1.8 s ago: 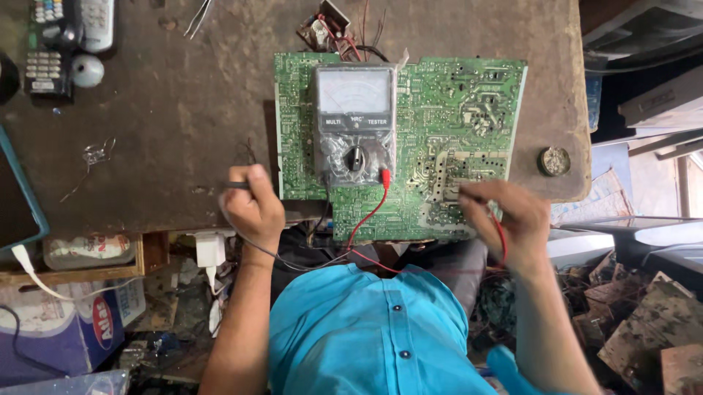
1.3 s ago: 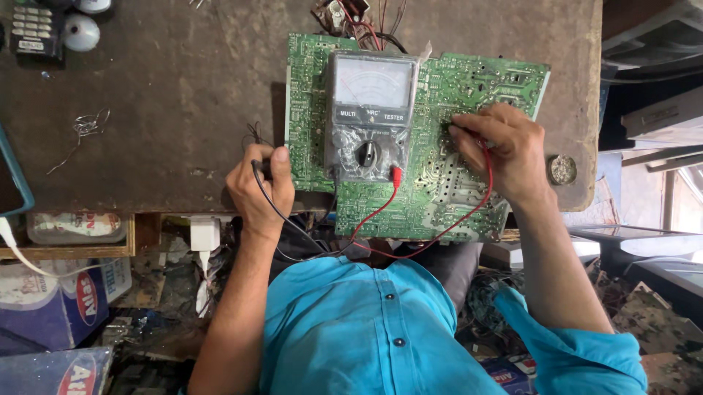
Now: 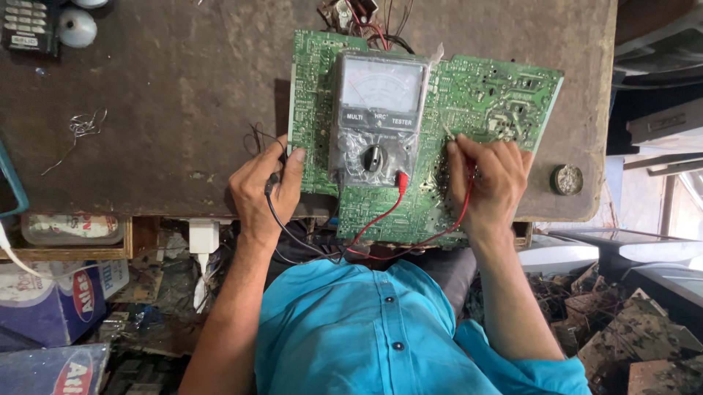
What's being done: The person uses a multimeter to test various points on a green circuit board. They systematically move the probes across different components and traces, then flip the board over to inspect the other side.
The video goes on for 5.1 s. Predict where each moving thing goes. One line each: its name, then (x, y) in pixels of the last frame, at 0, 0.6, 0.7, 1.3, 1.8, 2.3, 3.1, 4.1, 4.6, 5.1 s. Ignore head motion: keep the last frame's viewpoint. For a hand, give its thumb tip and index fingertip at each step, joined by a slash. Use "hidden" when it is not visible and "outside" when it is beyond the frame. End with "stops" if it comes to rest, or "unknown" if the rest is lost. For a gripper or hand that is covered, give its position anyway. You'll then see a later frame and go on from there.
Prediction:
red multimeter probe: (462, 151) (458, 143) (463, 139) (461, 144) (463, 138) (460, 155) (453, 226) (476, 214) (475, 185) (469, 176)
black multimeter probe: (276, 176) (274, 180) (274, 179) (273, 181) (272, 181) (273, 183) (267, 180) (224, 184) (251, 183) (249, 191)
green circuit board: (422, 137) (421, 138) (422, 137) (421, 137) (420, 139) (421, 139) (416, 144) (404, 140) (410, 142) (412, 145)
left hand: (299, 150)/(288, 134) (300, 150)/(289, 134) (300, 148)/(289, 133) (300, 149)/(289, 133) (297, 149)/(287, 133) (299, 149)/(290, 132) (294, 148)/(282, 133) (246, 159)/(243, 143) (274, 158)/(269, 152) (277, 165)/(276, 161)
right hand: (451, 143)/(458, 140) (448, 137)/(456, 134) (451, 135)/(458, 132) (454, 137)/(462, 134) (453, 136)/(459, 135) (450, 148)/(457, 148) (447, 223)/(457, 220) (468, 210)/(482, 201) (466, 178)/(477, 169) (463, 168)/(472, 159)

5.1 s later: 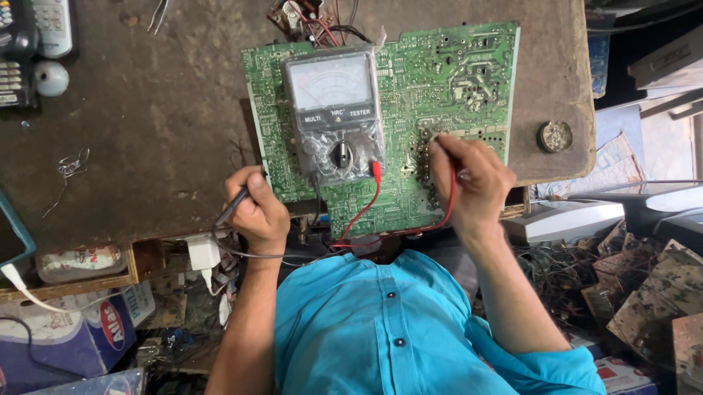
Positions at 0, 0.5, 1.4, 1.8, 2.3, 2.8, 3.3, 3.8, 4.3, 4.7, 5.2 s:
red multimeter probe: (445, 150) (450, 150) (453, 144) (449, 144) (451, 146) (448, 144) (446, 152) (446, 151) (456, 152) (478, 139) (480, 143)
right hand: (438, 143)/(445, 132) (437, 144)/(440, 140) (440, 137)/(446, 130) (439, 138)/(447, 130) (440, 137)/(446, 131) (439, 139)/(444, 133) (436, 144)/(443, 140) (441, 145)/(445, 142) (450, 143)/(457, 135) (464, 135)/(468, 131) (469, 135)/(473, 133)

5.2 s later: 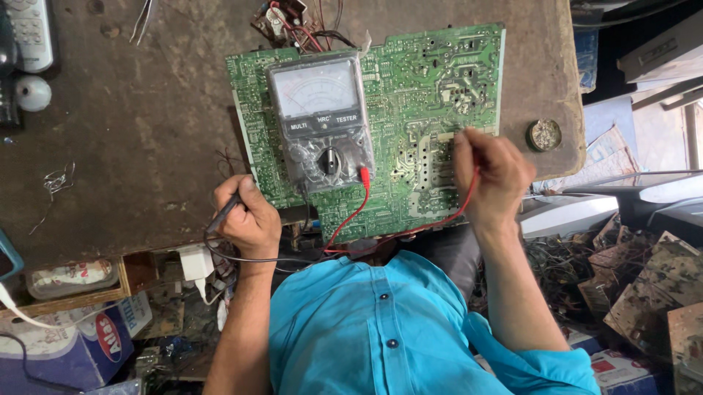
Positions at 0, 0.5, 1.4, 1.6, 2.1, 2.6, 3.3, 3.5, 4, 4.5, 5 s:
red multimeter probe: (469, 145) (456, 148) (467, 129) (467, 128) (464, 131) (455, 110) (460, 133) (459, 133) (452, 138) (470, 151) (498, 195)
black multimeter probe: (226, 208) (226, 209) (225, 209) (225, 209) (227, 210) (225, 209) (225, 208) (224, 209) (224, 209) (223, 207) (192, 199)
green circuit board: (371, 133) (371, 134) (369, 134) (370, 133) (370, 134) (369, 133) (369, 133) (368, 133) (367, 134) (368, 132) (353, 130)
left hand: (247, 178)/(246, 179) (246, 178)/(245, 180) (246, 179)/(244, 179) (245, 179)/(244, 180) (246, 179)/(245, 180) (246, 177)/(245, 179) (247, 178)/(244, 180) (246, 178)/(245, 180) (245, 179)/(244, 180) (243, 177)/(243, 177) (217, 168)/(219, 167)
right hand: (458, 137)/(461, 134) (447, 137)/(453, 132) (453, 125)/(455, 123) (452, 126)/(458, 123) (453, 128)/(454, 125) (447, 102)/(453, 100) (453, 123)/(459, 117) (450, 125)/(457, 120) (448, 128)/(453, 122) (466, 141)/(473, 135) (497, 189)/(498, 179)

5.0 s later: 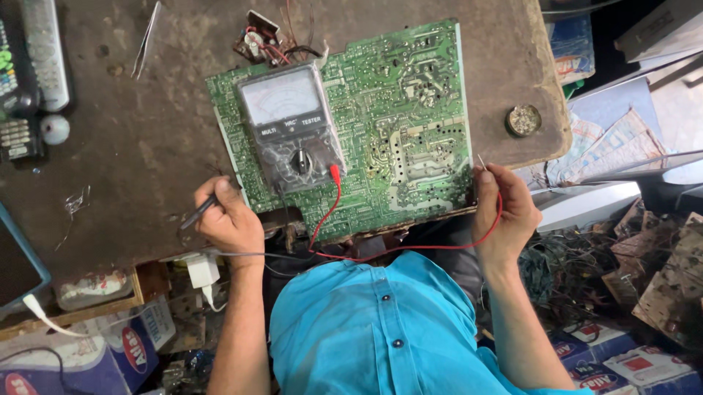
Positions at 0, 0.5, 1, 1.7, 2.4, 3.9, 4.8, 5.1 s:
red multimeter probe: (490, 181) (503, 206) (469, 131) (446, 126) (440, 130) (441, 150) (459, 135) (455, 126)
black multimeter probe: (201, 210) (186, 239) (410, 185) (408, 163) (407, 166) (404, 155) (400, 161) (403, 162)
green circuit board: (343, 132) (356, 151) stops
left hand: (221, 179)/(224, 179) (193, 201)/(195, 192) (433, 163)/(424, 150) (418, 153)/(418, 134) (420, 160)/(421, 144) (419, 142)/(421, 124) (415, 148)/(414, 132) (416, 154)/(415, 137)
right hand: (488, 175)/(488, 166) (499, 207)/(506, 200) (464, 133)/(475, 123) (439, 124)/(448, 113) (426, 132)/(434, 123) (430, 150)/(435, 140) (449, 133)/(456, 129) (450, 127)/(456, 124)

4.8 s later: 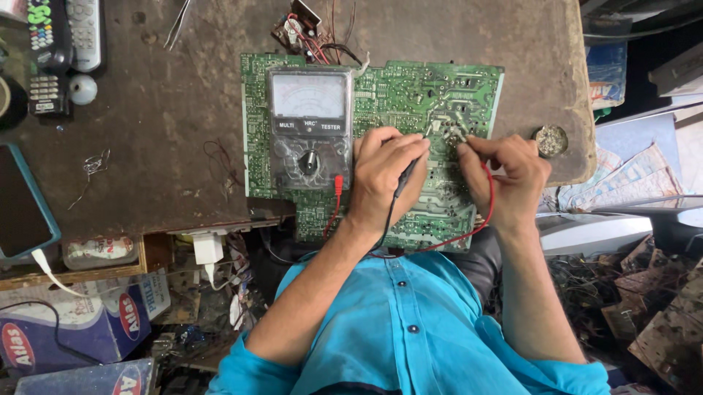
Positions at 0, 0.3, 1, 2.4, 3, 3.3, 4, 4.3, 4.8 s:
red multimeter probe: (473, 150) (471, 141) (450, 140) (454, 155) (450, 157) (449, 157) (457, 144) (455, 139) (451, 139)
right hand: (463, 147)/(471, 143) (465, 140)/(472, 139) (441, 138)/(449, 134) (444, 153)/(451, 148) (438, 158)/(446, 152) (438, 159)/(444, 153) (452, 141)/(458, 137) (447, 136)/(454, 134) (443, 139)/(449, 134)

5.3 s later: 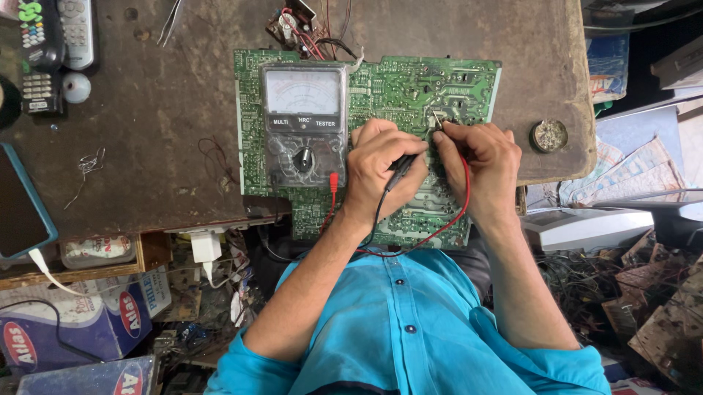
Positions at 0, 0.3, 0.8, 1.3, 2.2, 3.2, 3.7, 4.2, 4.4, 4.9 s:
red multimeter probe: (447, 135) (445, 134) (445, 135) (455, 149) (446, 152) (453, 151) (458, 131) (449, 131) stops
black multimeter probe: (403, 167) (403, 165) (405, 167) (405, 148) (408, 157) (407, 165) (404, 172) stops
left hand: (422, 158)/(423, 149) (422, 157)/(422, 148) (423, 158)/(423, 150) (422, 139)/(422, 125) (428, 145)/(430, 129) (424, 153)/(424, 140) (421, 166)/(423, 151) stops
right hand: (438, 136)/(445, 130) (436, 135)/(442, 129) (436, 137)/(444, 131) (448, 146)/(456, 139) (436, 154)/(443, 145) (447, 151)/(455, 141) (454, 132)/(462, 124) (443, 132)/(449, 123) stops

